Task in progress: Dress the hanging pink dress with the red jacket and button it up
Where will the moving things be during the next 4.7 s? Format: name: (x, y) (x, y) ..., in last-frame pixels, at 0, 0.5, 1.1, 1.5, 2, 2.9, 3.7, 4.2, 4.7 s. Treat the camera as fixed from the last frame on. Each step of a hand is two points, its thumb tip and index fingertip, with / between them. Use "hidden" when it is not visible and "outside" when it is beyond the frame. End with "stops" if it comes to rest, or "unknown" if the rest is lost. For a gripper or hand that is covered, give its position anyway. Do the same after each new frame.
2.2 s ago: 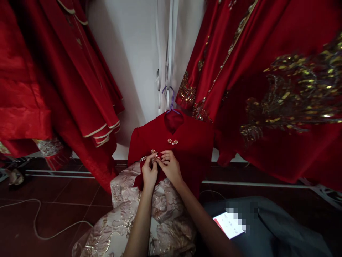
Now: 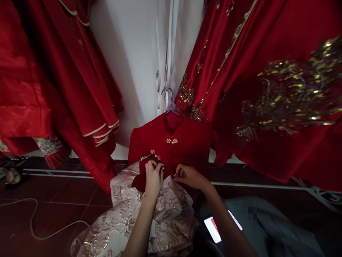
left hand: (161, 170)/(164, 166) (161, 166)/(160, 163) (159, 167)/(159, 164) (159, 168)/(159, 166) (156, 169)/(157, 167) (162, 168)/(159, 168) (165, 170)/(162, 169) (152, 154)/(155, 153) (159, 154)/(161, 152)
right hand: (175, 179)/(177, 175) (169, 158)/(173, 159) (163, 164)/(163, 163) (164, 165)/(163, 163) (171, 169)/(172, 168) (169, 167)/(165, 165) (166, 172)/(165, 165) (172, 174)/(172, 173) (172, 174)/(173, 173)

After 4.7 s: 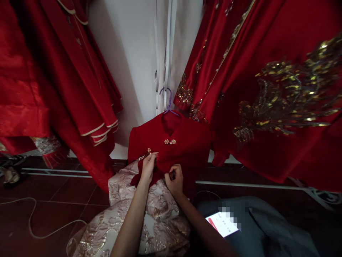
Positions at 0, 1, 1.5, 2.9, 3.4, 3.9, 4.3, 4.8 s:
red jacket with jeweled buttons: (169, 148) (173, 152) (173, 152) (134, 163) stops
pink brocade dress: (146, 216) (146, 216) (146, 216) (158, 202) (155, 201) (157, 201) stops
left hand: (157, 154)/(160, 152) (174, 142)/(175, 141) (160, 134)/(162, 127) unknown
right hand: (170, 174)/(171, 173) (171, 175)/(175, 175) (175, 128)/(174, 126) (204, 128)/(201, 126) (209, 153)/(205, 150) (221, 132)/(218, 130) (227, 132)/(223, 129) (216, 124)/(213, 122)

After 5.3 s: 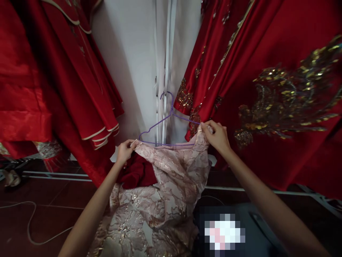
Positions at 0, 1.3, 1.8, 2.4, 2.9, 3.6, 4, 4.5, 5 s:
red jacket with jeweled buttons: (137, 172) (137, 172) (136, 172) (145, 161) (145, 158) (141, 159) (141, 155) (150, 146) (162, 137)
left hand: (138, 143)/(138, 143) (139, 135)/(140, 134) (134, 160)/(134, 151) (152, 120)/(149, 117) (152, 130)/(148, 135) (148, 131)/(148, 137) (147, 131)/(145, 137) (151, 131)/(149, 137) (148, 134)/(147, 138)
right hand: (202, 125)/(202, 129) (201, 127)/(202, 131) (201, 127)/(201, 131) (200, 133)/(203, 139) (187, 128)/(196, 137) (170, 145)/(166, 149) (171, 144)/(168, 141) (207, 120)/(201, 117) (227, 142)/(216, 139)

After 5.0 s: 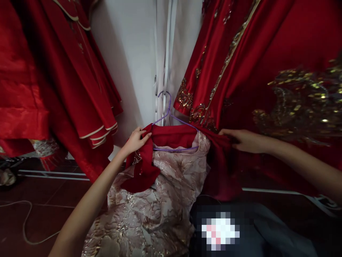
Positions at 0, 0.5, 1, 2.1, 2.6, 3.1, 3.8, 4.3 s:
red jacket with jeweled buttons: (168, 139) (174, 143) (174, 141) (174, 150) (174, 150) (173, 149) (172, 152) (174, 162)
left hand: (150, 135)/(149, 138) (154, 138)/(154, 136) (150, 145)/(147, 141) (167, 156)/(168, 153) (171, 155)/(171, 153) (173, 156)/(173, 155) (159, 177)/(153, 163) (182, 192)/(184, 178)
right hand: (232, 144)/(220, 141) (184, 151)/(183, 144) (185, 149)/(188, 146) (173, 153)/(171, 149) (176, 152)/(173, 146) (174, 153)/(172, 144) (189, 170)/(187, 169) (174, 155)/(177, 151)

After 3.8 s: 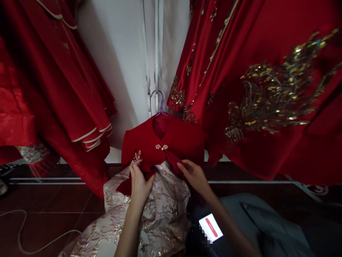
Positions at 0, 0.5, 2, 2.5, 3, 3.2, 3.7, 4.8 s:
red jacket with jeweled buttons: (163, 148) (164, 157) (163, 152) stops
left hand: (152, 174)/(145, 161) (174, 186)/(176, 173) (146, 161)/(144, 157) (146, 160)/(145, 157) (156, 172)/(159, 171) (154, 174)/(159, 170) (156, 173)/(159, 172) (156, 173)/(156, 170)
right hand: (179, 165)/(179, 165) (162, 150)/(166, 147) (149, 158)/(151, 157) (150, 156)/(149, 155) (171, 165)/(169, 164) (169, 174)/(170, 172) (166, 172)/(170, 170) (160, 171)/(159, 164)

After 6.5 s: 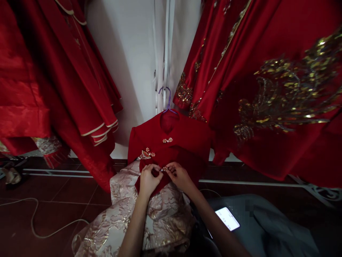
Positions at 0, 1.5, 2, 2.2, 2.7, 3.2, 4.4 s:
red jacket with jeweled buttons: (169, 150) (169, 150) (169, 152) (169, 151) (169, 152) (170, 152) (164, 128)
pink brocade dress: (147, 217) (147, 217) (147, 217) (147, 217) (147, 217) (147, 217) (158, 196)
left hand: (159, 173)/(160, 170) (161, 173)/(160, 171) (149, 152)/(150, 151) (151, 152)/(151, 151) (160, 142)/(163, 141) (171, 140)/(171, 139) (126, 123)/(127, 120)
right hand: (168, 171)/(167, 168) (165, 171)/(165, 169) (168, 173)/(167, 171) (168, 173)/(167, 171) (170, 177)/(168, 175) (172, 180)/(170, 176) (189, 131)/(200, 128)

